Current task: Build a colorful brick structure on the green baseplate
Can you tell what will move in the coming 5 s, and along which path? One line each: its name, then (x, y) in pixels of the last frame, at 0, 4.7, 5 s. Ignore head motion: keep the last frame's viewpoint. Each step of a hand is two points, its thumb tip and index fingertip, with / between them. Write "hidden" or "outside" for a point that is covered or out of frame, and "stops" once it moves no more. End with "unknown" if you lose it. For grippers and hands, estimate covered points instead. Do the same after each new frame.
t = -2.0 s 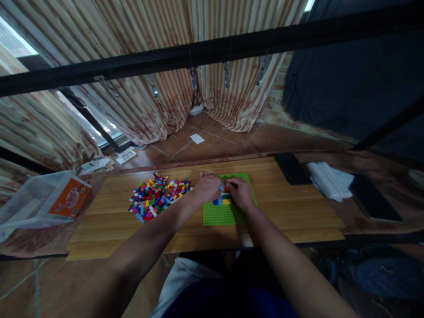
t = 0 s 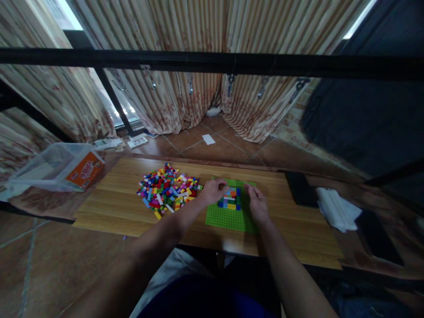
long red brick: hidden (168, 183) (199, 220)
left hand: (227, 187)/(229, 186) (172, 185)/(168, 187) (202, 230)/(200, 226)
right hand: (250, 186)/(244, 185) (242, 282)/(235, 268) (217, 242)/(216, 237)

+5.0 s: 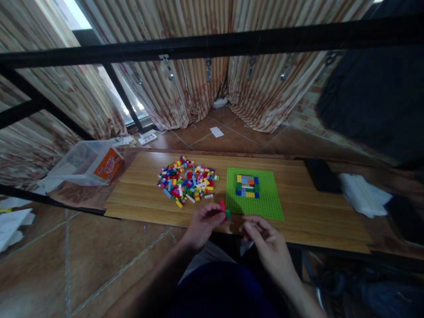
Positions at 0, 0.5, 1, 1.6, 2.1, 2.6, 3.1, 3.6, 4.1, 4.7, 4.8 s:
long red brick: (223, 205) (226, 218) (215, 218) (183, 201) (186, 201) (186, 201) (186, 203) hidden hidden hidden hidden
small green brick: (228, 214) (231, 224) (219, 225) hidden hidden hidden hidden hidden hidden hidden hidden
small yellow brick: hidden hidden hidden hidden hidden (202, 199) (198, 199) (187, 203) stops
left hand: (228, 214)/(224, 211) (233, 227)/(230, 227) (218, 224)/(217, 227) (182, 203)/(186, 199) (181, 206)/(184, 197) (183, 207)/(185, 198) (190, 206)/(189, 199) (184, 204)/(188, 205) stops
right hand: (245, 224)/(241, 221) (231, 225)/(230, 233) (221, 225)/(221, 232) (208, 199)/(205, 194) (201, 205)/(197, 203) (201, 202)/(200, 195) (198, 203)/(196, 199) (189, 205)/(190, 204) (192, 201)/(192, 203) (189, 201)/(188, 200) (186, 202)/(187, 203)

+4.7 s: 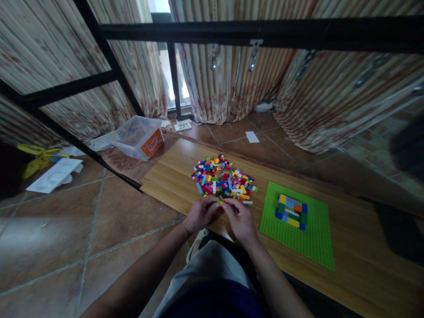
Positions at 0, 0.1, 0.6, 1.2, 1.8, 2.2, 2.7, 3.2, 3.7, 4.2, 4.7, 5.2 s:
left hand: (220, 204)/(222, 206) (220, 204)/(221, 206) (221, 205)/(220, 208) (221, 209)/(220, 209) (225, 203)/(224, 204) (223, 203)/(224, 198) (220, 195)/(222, 193) (224, 200)/(225, 197) (227, 204)/(226, 202) (227, 203)/(226, 199) (225, 204)/(227, 193) (211, 201)/(214, 196)
right hand: (225, 204)/(222, 202) (222, 204)/(220, 204) (234, 200)/(232, 200) (222, 207)/(220, 209) (239, 198)/(235, 198) (225, 187)/(224, 182) (225, 195)/(223, 189) (225, 202)/(225, 196) (225, 199)/(225, 197) (234, 198)/(232, 196) (237, 196)/(232, 192) (219, 191)/(214, 189)

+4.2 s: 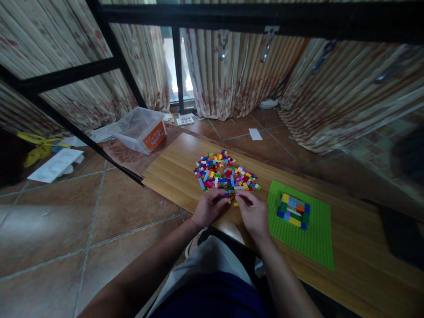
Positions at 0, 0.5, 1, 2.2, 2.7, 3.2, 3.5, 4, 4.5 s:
blue brick: hidden hidden hidden hidden hidden (226, 174) (246, 182) (311, 234) (313, 220)
left hand: (229, 200)/(228, 196) (226, 201)/(229, 190) (213, 197)/(216, 192) (227, 200)/(226, 202) (224, 199)/(227, 198) (229, 201)/(228, 195) (232, 209)/(232, 194) (228, 198)/(229, 193) (229, 198)/(228, 192)
right hand: (236, 196)/(234, 193) (239, 193)/(234, 189) (221, 188)/(216, 186) (225, 196)/(223, 198) (231, 185)/(225, 181) (225, 180)/(220, 179) (248, 185)/(242, 180) (309, 236)/(307, 229) (308, 224)/(306, 219)

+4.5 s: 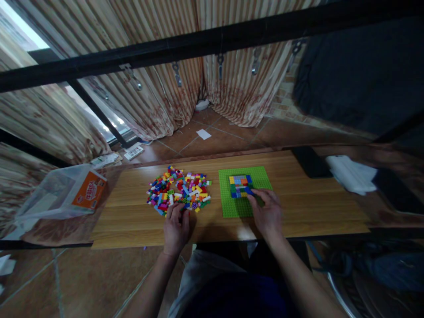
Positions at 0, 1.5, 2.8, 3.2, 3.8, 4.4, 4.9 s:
blue brick: (249, 191) (242, 188) (241, 183) (241, 185) stops
red brick: hidden hidden hidden hidden hidden (178, 188) (196, 190)
right hand: (250, 195)/(250, 191) (242, 190)/(245, 189) (240, 181)/(254, 172) (236, 188)/(238, 180) (197, 204)/(193, 203) (176, 192)/(176, 189) (198, 190)/(198, 185)

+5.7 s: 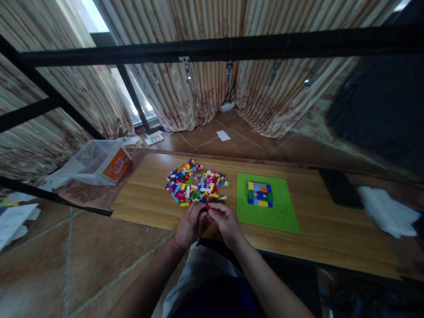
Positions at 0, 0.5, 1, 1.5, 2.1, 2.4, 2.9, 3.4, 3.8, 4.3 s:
red brick: (207, 208) (210, 208) (211, 212) (234, 210) (275, 203) (274, 198) (258, 191) stops
right hand: (208, 210)/(208, 206) (212, 209)/(211, 206) (212, 211)/(211, 208) (236, 214)/(237, 207) (277, 204)/(276, 200) (273, 200)/(272, 195) (260, 193)/(260, 193) stops

